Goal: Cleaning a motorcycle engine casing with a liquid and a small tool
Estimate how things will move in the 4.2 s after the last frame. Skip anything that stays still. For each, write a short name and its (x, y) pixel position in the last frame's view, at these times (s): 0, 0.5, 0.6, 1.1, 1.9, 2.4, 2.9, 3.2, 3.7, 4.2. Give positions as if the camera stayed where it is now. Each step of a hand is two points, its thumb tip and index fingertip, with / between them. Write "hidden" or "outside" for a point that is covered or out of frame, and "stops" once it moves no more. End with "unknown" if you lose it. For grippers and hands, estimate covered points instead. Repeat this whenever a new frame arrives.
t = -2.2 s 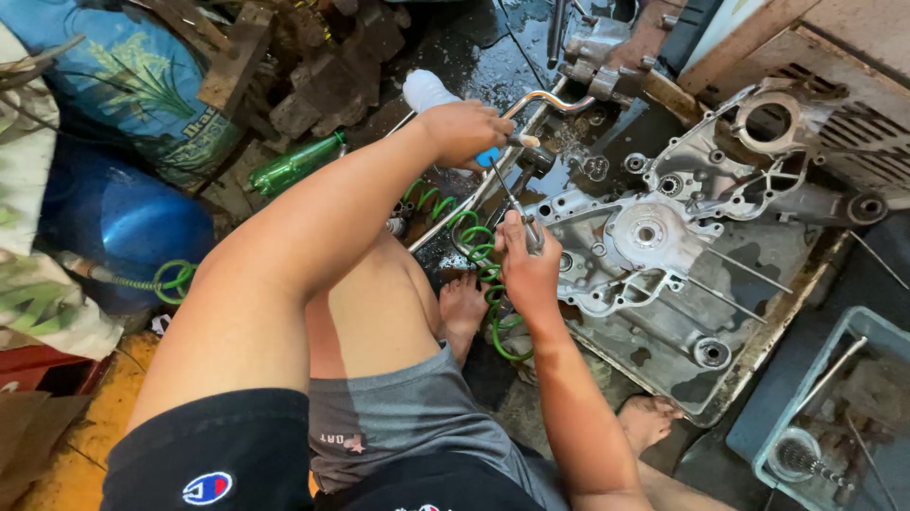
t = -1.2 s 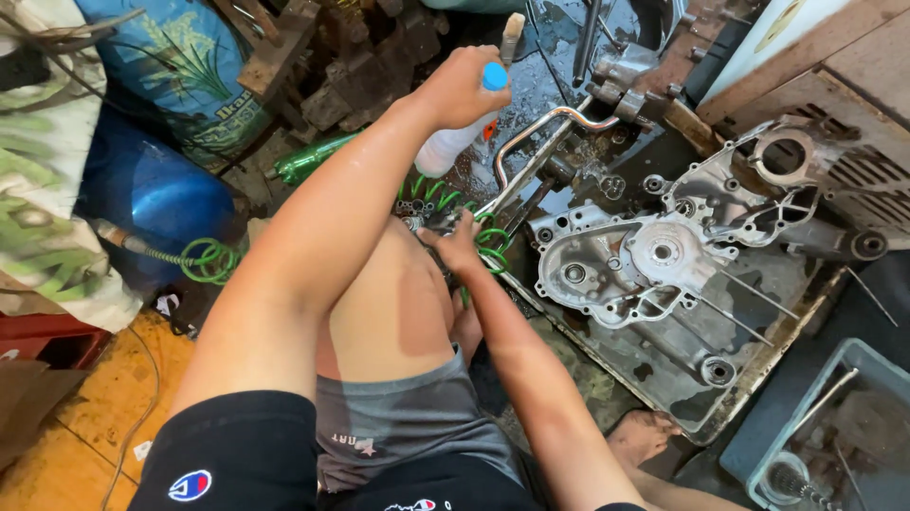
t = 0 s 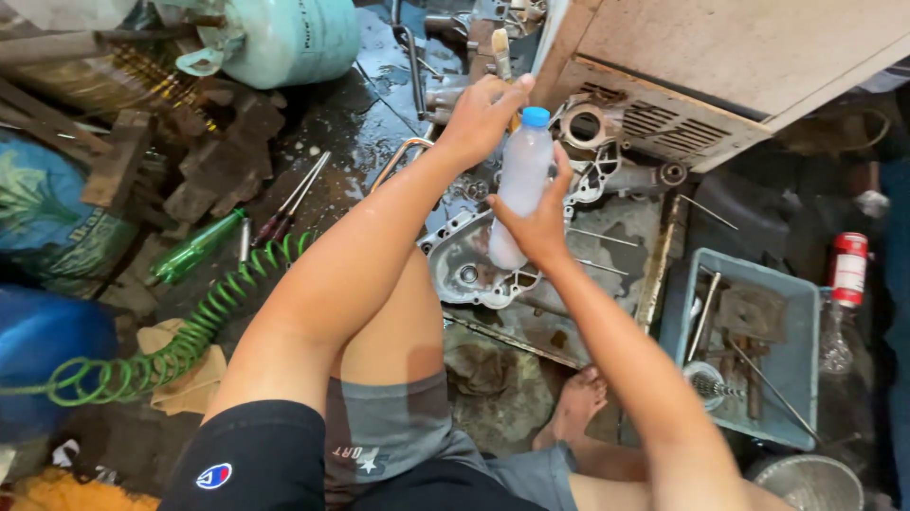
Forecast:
white plastic bottle with blue cap: (520, 185) (604, 169) (604, 185) (607, 223) (604, 264) (574, 350) (635, 293) (617, 309) (670, 256) (600, 340)
small brush with orange handle: (506, 88) (520, 166) (509, 177) (449, 185) (466, 184) (455, 168) (465, 192) (462, 188) (454, 188) (446, 186)
left hand: (523, 84)/(517, 113) (545, 175)/(522, 190) (530, 191)/(509, 200) (472, 193)/(455, 204) (491, 193)/(474, 200) (466, 183)/(442, 178) (467, 205)/(446, 206) (465, 202)/(448, 202) (457, 207)/(440, 204) (453, 202)/(433, 203)
right hand: (493, 200)/(554, 145) (572, 168)/(668, 106) (568, 183)/(670, 126) (591, 199)/(651, 145) (617, 215)/(678, 175) (567, 313)/(585, 256) (657, 249)/(698, 213) (642, 247)/(671, 219) (681, 213)/(728, 190) (566, 316)/(570, 297)

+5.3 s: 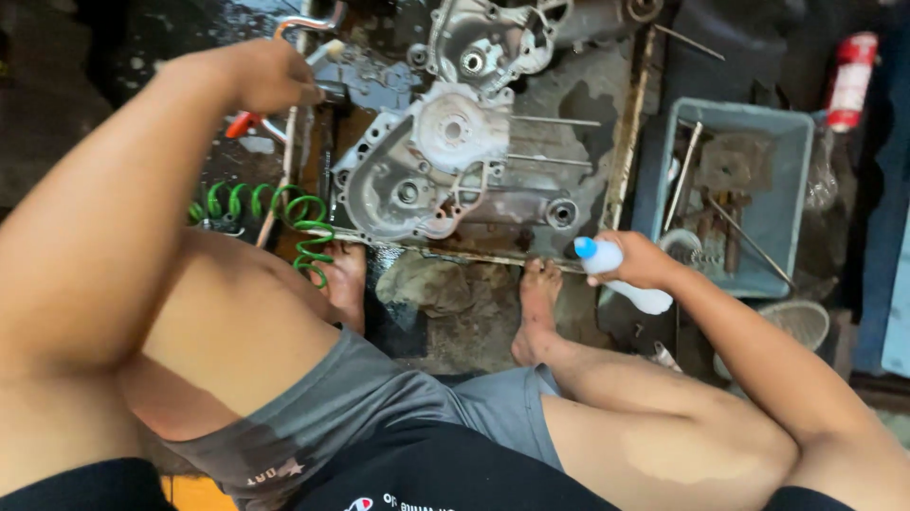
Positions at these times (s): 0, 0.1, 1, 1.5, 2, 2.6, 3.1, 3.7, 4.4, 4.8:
white plastic bottle with blue cap: (623, 275) (619, 280) (647, 256) (670, 250) (677, 232) (672, 166) (676, 177) (644, 174) (666, 182) (638, 139)
small brush with orange handle: (282, 91) (286, 88) (276, 93) (274, 94) (274, 99) (270, 98) (269, 101) (267, 99) (271, 102) (399, 89)
left hand: (310, 97)/(292, 101) (310, 97)/(290, 102) (298, 103)/(289, 104) (301, 104)/(287, 106) (302, 107)/(285, 113) (296, 107)/(277, 107) (288, 113)/(279, 114) (290, 110)/(286, 110) (292, 113)/(277, 113) (419, 117)/(406, 120)
right hand: (595, 284)/(598, 257) (589, 283)/(596, 257) (611, 265)/(610, 244) (632, 254)/(632, 238) (635, 239)/(638, 219) (618, 182)/(617, 176) (640, 187)/(632, 175) (618, 186)/(608, 173) (630, 189)/(622, 180) (619, 136)/(646, 96)

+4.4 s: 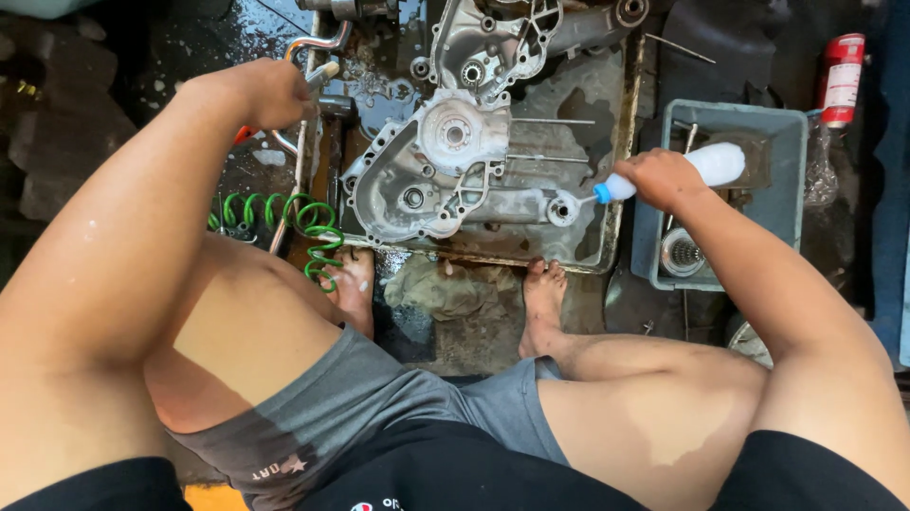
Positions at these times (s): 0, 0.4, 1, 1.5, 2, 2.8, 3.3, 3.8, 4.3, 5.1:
white plastic bottle with blue cap: (673, 173) (640, 127) (597, 56) (538, 121) (405, 176) (386, 214) (405, 255) (387, 237) stops
small brush with orange handle: (284, 104) (404, 86) (521, 48) (654, 5) (595, 171) (612, 184) (575, 186) (567, 183) (590, 173) (577, 183)
left hand: (304, 113)/(290, 114) (423, 112)/(412, 116) (580, 147)/(590, 92) (507, 191)/(539, 116) (366, 211)/(397, 174) (337, 218)/(369, 176) (371, 256)/(404, 232) (349, 250)/(375, 226) (351, 256)/(381, 232) (350, 256)/(382, 230)
right hand: (637, 181)/(628, 173) (620, 125)/(646, 84) outside/(683, 0) (628, 12)/outside (595, 181)/(587, 183) (599, 188)/(594, 184) (559, 185)/(561, 199) (547, 171)/(566, 189) (571, 166)/(590, 182) (558, 180)/(575, 192)

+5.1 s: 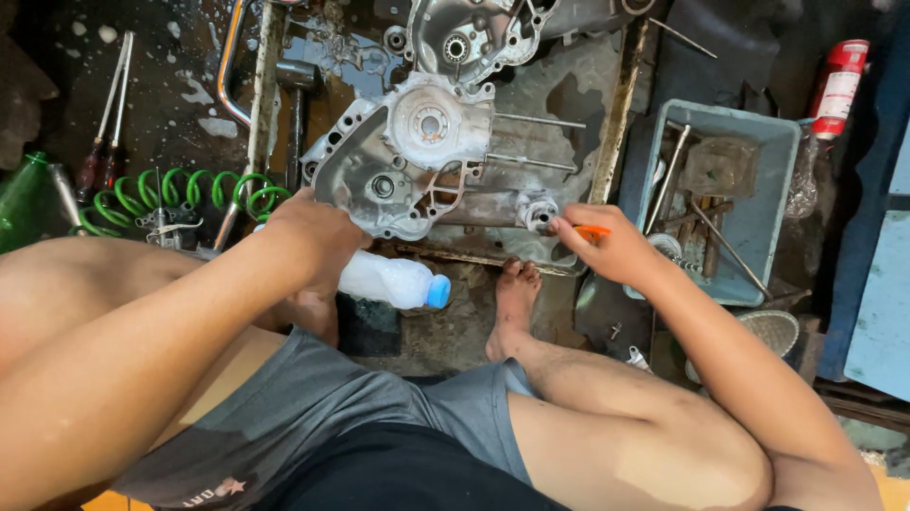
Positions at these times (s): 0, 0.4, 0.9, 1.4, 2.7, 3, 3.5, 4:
small brush with orange handle: (577, 229) (581, 224) (568, 231) (569, 231) (526, 212) (532, 211) (522, 228) (552, 304)
right hand: (557, 223)/(574, 237) (560, 221)/(581, 236) (553, 228)/(572, 239) (549, 222)/(568, 236) (513, 203)/(524, 221) (514, 207)/(524, 223) (504, 228)/(526, 241) (540, 293)/(551, 288)

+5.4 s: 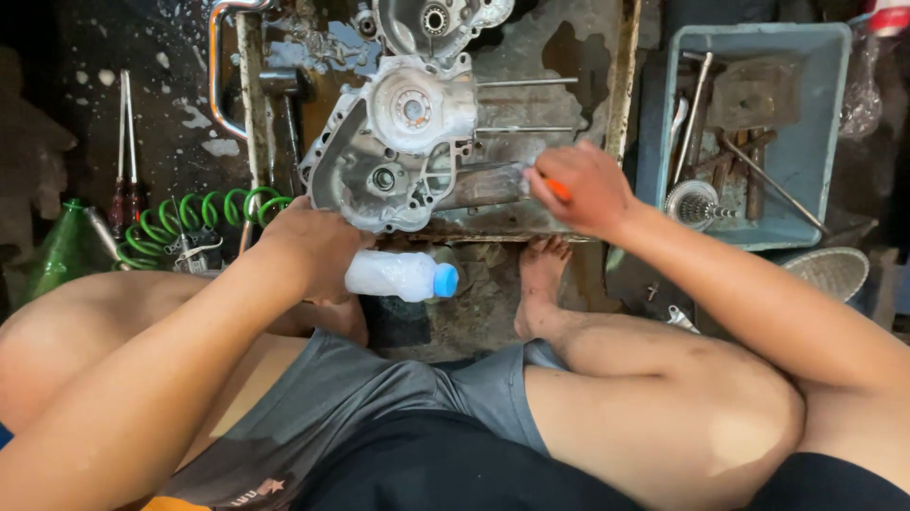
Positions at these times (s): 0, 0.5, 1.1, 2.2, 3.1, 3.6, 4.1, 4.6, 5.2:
white plastic bottle with blue cap: (367, 271) (378, 274) (377, 274) (388, 269) (373, 249) (381, 238) (382, 242) stops
small brush with orange handle: (546, 182) (541, 153) (585, 159) (595, 156) (533, 177) (522, 204) (499, 245) (505, 246) (544, 237)
left hand: (338, 298)/(359, 251) (342, 294)/(377, 250) (342, 295)/(375, 253) (355, 288)/(384, 252) (345, 273)/(369, 232) (350, 266)/(376, 220) (352, 268)/(381, 219) stops
right hand: (529, 173)/(551, 183) (518, 165)/(550, 176) (567, 150)/(563, 171) (578, 143)/(570, 162) (504, 167)/(517, 177) (497, 196)/(518, 194) (492, 251)/(489, 239) (490, 243)/(493, 232) (530, 235)/(540, 227)

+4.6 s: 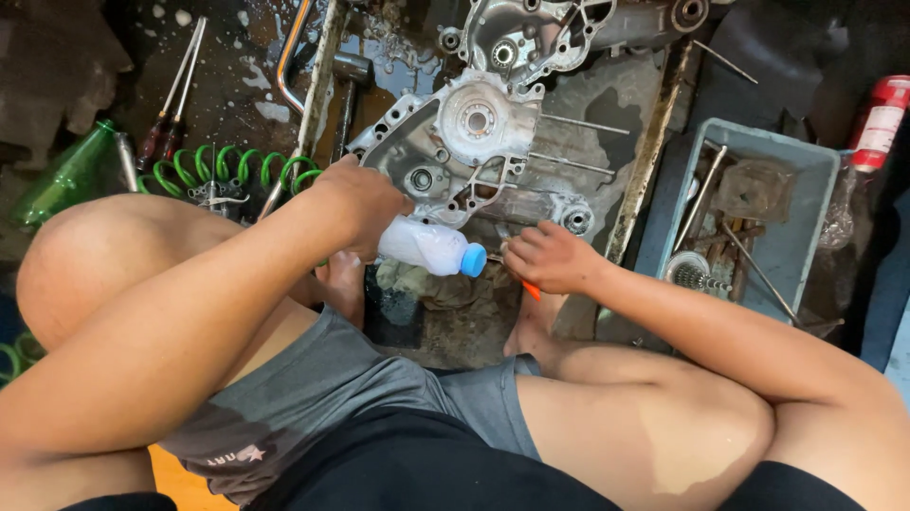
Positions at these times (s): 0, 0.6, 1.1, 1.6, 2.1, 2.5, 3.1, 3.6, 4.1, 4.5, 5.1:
white plastic bottle with blue cap: (398, 237) (405, 238) (402, 236) (404, 235) (403, 236) (404, 237) (406, 239) (409, 249) (399, 252) stops
small brush with orange handle: (519, 265) (555, 266) (560, 274) (560, 279) (564, 276) (589, 276) (639, 230) (622, 205) (601, 202) (541, 211) (544, 249)
left hand: (365, 255)/(404, 214) (369, 256)/(405, 218) (369, 256)/(404, 218) (373, 253)/(404, 219) (373, 253)/(406, 221) (371, 256)/(404, 220) (376, 257)/(407, 220) (378, 264)/(414, 229) (364, 261)/(402, 235) (353, 271)/(401, 239) (358, 263)/(402, 238)
right hand: (506, 259)/(510, 250) (544, 260)/(552, 256) (546, 273)/(559, 270) (549, 262)/(554, 257) (557, 259)/(560, 257) (581, 273)/(582, 266) (639, 211)/(619, 224) (613, 188)/(599, 198) (582, 191)/(594, 219) (524, 205)/(533, 212) (522, 231)/(534, 233)

